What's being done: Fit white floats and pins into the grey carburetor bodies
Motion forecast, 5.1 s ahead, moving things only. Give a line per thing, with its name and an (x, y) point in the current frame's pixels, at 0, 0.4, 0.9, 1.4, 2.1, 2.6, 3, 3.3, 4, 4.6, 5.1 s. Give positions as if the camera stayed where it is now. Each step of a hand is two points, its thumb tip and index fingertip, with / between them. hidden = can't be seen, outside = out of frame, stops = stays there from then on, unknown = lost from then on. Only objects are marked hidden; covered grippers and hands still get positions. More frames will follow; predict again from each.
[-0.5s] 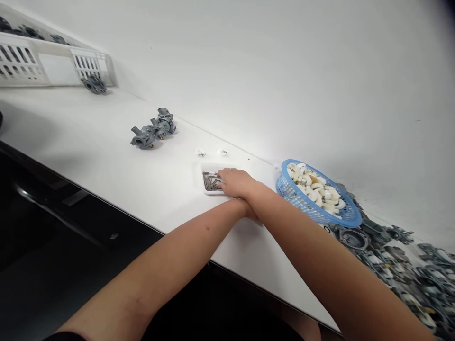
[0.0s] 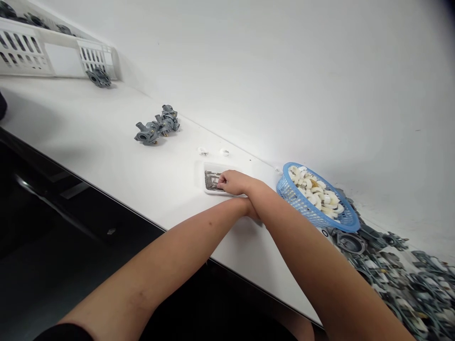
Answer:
right hand: (219, 187)/(222, 189) (241, 165)/(242, 172) (303, 211)/(296, 217) (299, 218)/(296, 217) (297, 218)/(293, 217) (295, 220)/(294, 222) (296, 222)/(296, 225) (296, 223)/(292, 223) (295, 227)/(294, 223) stops

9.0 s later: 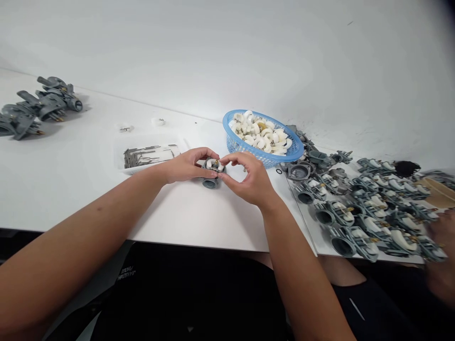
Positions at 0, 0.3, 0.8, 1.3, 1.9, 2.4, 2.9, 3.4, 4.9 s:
grey carburetor body with white float: (213, 172) (214, 171) (214, 170) (219, 176) (222, 176) (221, 171) stops
left hand: (218, 175)/(221, 163) (219, 176)/(221, 160) (218, 176)/(222, 157) (219, 183)/(224, 165) (222, 178)/(222, 165) (227, 180)/(221, 155) (225, 173)/(214, 168) (226, 173)/(213, 169) (224, 172)/(211, 166)
right hand: (222, 175)/(221, 165) (212, 187)/(219, 154) (211, 186)/(218, 156) (212, 191)/(217, 168) (217, 189)/(218, 169) (216, 187)/(221, 162) stops

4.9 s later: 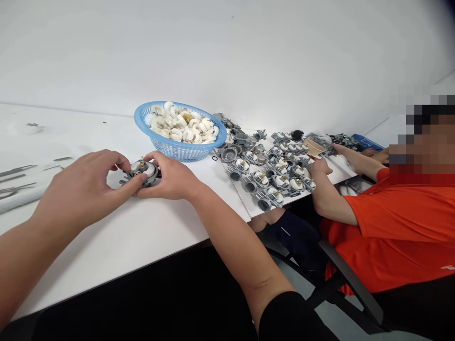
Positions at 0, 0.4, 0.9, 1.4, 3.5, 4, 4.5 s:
left hand: (142, 175)/(126, 172) (141, 175)/(125, 171) (137, 174)/(124, 167) (138, 169)/(121, 157) unknown

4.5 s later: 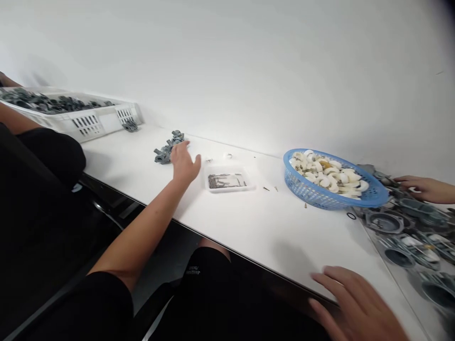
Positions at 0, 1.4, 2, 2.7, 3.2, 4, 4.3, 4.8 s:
grey carburetor body: (164, 155) (287, 193) (283, 200) (282, 201) (281, 199) (278, 197) stops
left hand: (198, 157)/(190, 144) (298, 181)/(299, 191) (292, 191)/(286, 203) (290, 211)/(278, 193) (284, 200)/(278, 178) (279, 194)/(274, 171) (290, 202)/(277, 176) (280, 195)/(283, 184)
right hand: (309, 286)/(309, 272) (276, 202)/(301, 187) (275, 199)/(286, 204) (278, 207)/(292, 212) (277, 204)/(292, 215) (281, 210)/(284, 210) (281, 209)/(291, 208) (279, 213)/(287, 211)

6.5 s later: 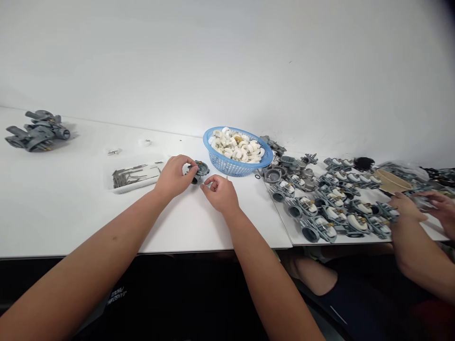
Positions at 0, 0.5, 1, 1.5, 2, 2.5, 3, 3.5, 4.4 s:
white plastic float: hidden hidden hidden hidden hidden (240, 147) (212, 160) (205, 170) (185, 153)
left hand: (197, 167)/(195, 168) (193, 162)/(195, 163) (197, 166)/(197, 164) (199, 167)/(198, 165) (200, 167)/(199, 165) (200, 169)/(199, 165) (203, 168)/(199, 150) (210, 172)/(208, 168) (187, 154)/(184, 156)
right hand: (202, 187)/(206, 188) (251, 152)/(240, 152) (230, 159)/(236, 154) (229, 159)/(231, 152) (238, 160)/(232, 151) (238, 151)/(238, 145) (220, 160)/(229, 156) (215, 171)/(226, 161) (203, 178)/(207, 161)

